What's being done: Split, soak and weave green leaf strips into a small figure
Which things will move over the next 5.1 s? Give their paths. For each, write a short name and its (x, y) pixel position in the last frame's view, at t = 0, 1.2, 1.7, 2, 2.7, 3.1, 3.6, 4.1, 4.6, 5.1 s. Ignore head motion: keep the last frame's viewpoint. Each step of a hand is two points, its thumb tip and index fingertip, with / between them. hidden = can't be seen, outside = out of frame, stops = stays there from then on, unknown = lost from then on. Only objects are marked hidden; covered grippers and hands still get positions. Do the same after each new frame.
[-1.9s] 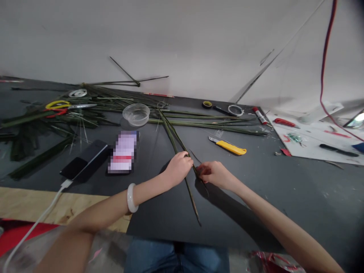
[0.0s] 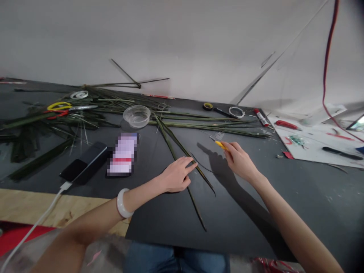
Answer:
yellow utility knife: (225, 148) (214, 167) (212, 174) (212, 176) (215, 180) (216, 177) (213, 175) (218, 171) (223, 180) (223, 180)
right hand: (226, 152)/(220, 144) (219, 170)/(209, 165) (215, 181)/(208, 170) (214, 183)/(208, 172) (215, 186)/(211, 174) (215, 182)/(212, 171) (213, 180)/(209, 169) (208, 164)/(205, 164) (197, 161)/(195, 163) (197, 161)/(196, 164)

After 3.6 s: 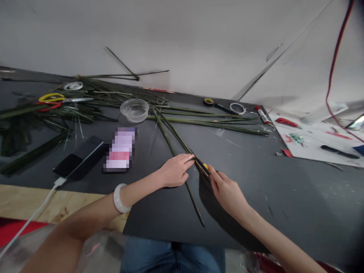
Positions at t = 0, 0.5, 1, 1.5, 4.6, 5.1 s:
yellow utility knife: (212, 172) (217, 168) (222, 178) (222, 178) (222, 178) (221, 172)
right hand: (212, 177)/(208, 166) (207, 161)/(204, 161) (196, 158)/(194, 159) (196, 158)/(195, 160) (250, 111)/(256, 124) (216, 170)/(221, 171)

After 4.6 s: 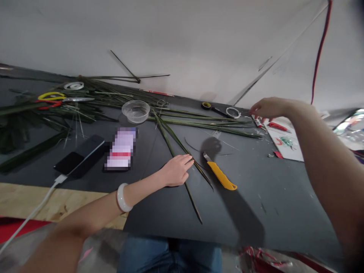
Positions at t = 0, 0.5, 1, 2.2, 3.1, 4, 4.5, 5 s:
yellow utility knife: (220, 174) (219, 170) (218, 166) (210, 169) (209, 175) stops
right hand: (244, 115)/(250, 127) (214, 170)/(218, 171) (213, 168)/(210, 166) (210, 173)/(206, 171) (210, 181)/(208, 177) stops

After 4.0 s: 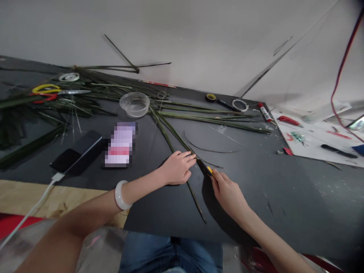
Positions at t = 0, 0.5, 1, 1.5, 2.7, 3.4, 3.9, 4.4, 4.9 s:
green leaf strip: (182, 143) (183, 143) (183, 143) (183, 145) (181, 142) (183, 139) (208, 142) (183, 143) (183, 144)
yellow utility knife: (214, 175) (215, 176) (215, 177) (217, 178) (240, 174) stops
right hand: (213, 177)/(210, 173) (213, 179)/(211, 174) (213, 180)/(212, 174) (216, 181)/(214, 176) (204, 163)/(204, 165) (214, 150)/(212, 153) unknown

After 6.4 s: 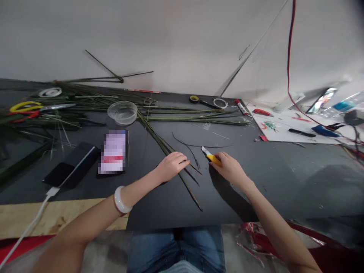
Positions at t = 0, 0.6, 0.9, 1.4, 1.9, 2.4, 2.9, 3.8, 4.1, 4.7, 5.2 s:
green leaf strip: (169, 147) (183, 133) (191, 137) (184, 146) (184, 81) (182, 154) (178, 152) (174, 160) (186, 150) (200, 144) (206, 132)
green leaf strip: (166, 153) (166, 153) (166, 153) (166, 153) (166, 153) (166, 153) (166, 153) (171, 160) (185, 152) (199, 144) (205, 132)
yellow utility knife: (216, 160) (220, 155) (217, 148) (213, 130) (215, 136) (196, 145) (220, 127) (225, 132) stops
clear plastic bowl: (122, 113) (122, 113) (122, 113) (122, 113) (122, 113) (122, 113) (122, 113) (122, 113) (122, 113) (124, 113) (168, 128)
left hand: (186, 163)/(189, 163) (187, 127)/(184, 127) (195, 128)/(189, 132) (192, 126)/(190, 128) (177, 138)/(193, 125) (189, 193)/(188, 195) (186, 191)/(185, 193) (184, 196)/(185, 197) (150, 143)/(149, 127) (136, 116)/(118, 96) (176, 138)/(168, 108)
right hand: (212, 163)/(214, 159) (214, 159)/(213, 151) (196, 149)/(202, 143) (198, 132)/(201, 135) (209, 139)/(212, 135) (194, 148)/(195, 149) (215, 130)/(221, 127) (170, 156)/(172, 159) (185, 148)/(185, 150) (202, 145)/(203, 145) (210, 134)/(207, 135)

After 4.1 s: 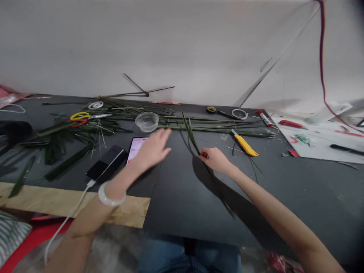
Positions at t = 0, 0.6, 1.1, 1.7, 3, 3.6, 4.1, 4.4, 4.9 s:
green leaf strip: (202, 159) (217, 154) (223, 142) (215, 144) (206, 151) (203, 152) (203, 149) stops
green leaf strip: (201, 160) (217, 154) (224, 142) (215, 144) (188, 131) stops
clear plastic bowl: (147, 122) (148, 121) (187, 137) (208, 158) (205, 157) stops
left hand: (169, 149)/(169, 134) (158, 125)/(145, 107) (193, 146)/(187, 118) (216, 169)/(211, 134) (202, 148)/(202, 152) (198, 153)/(200, 140) (197, 149)/(196, 146) (198, 147)/(196, 144) (198, 147)/(199, 147)
right hand: (201, 156)/(201, 158) (219, 155)/(220, 155) (228, 144)/(225, 145) (220, 144)/(217, 142) (215, 150)/(210, 150) (210, 149)/(207, 150) (206, 150)/(208, 145) (206, 148)/(209, 147) (210, 151)/(207, 146)

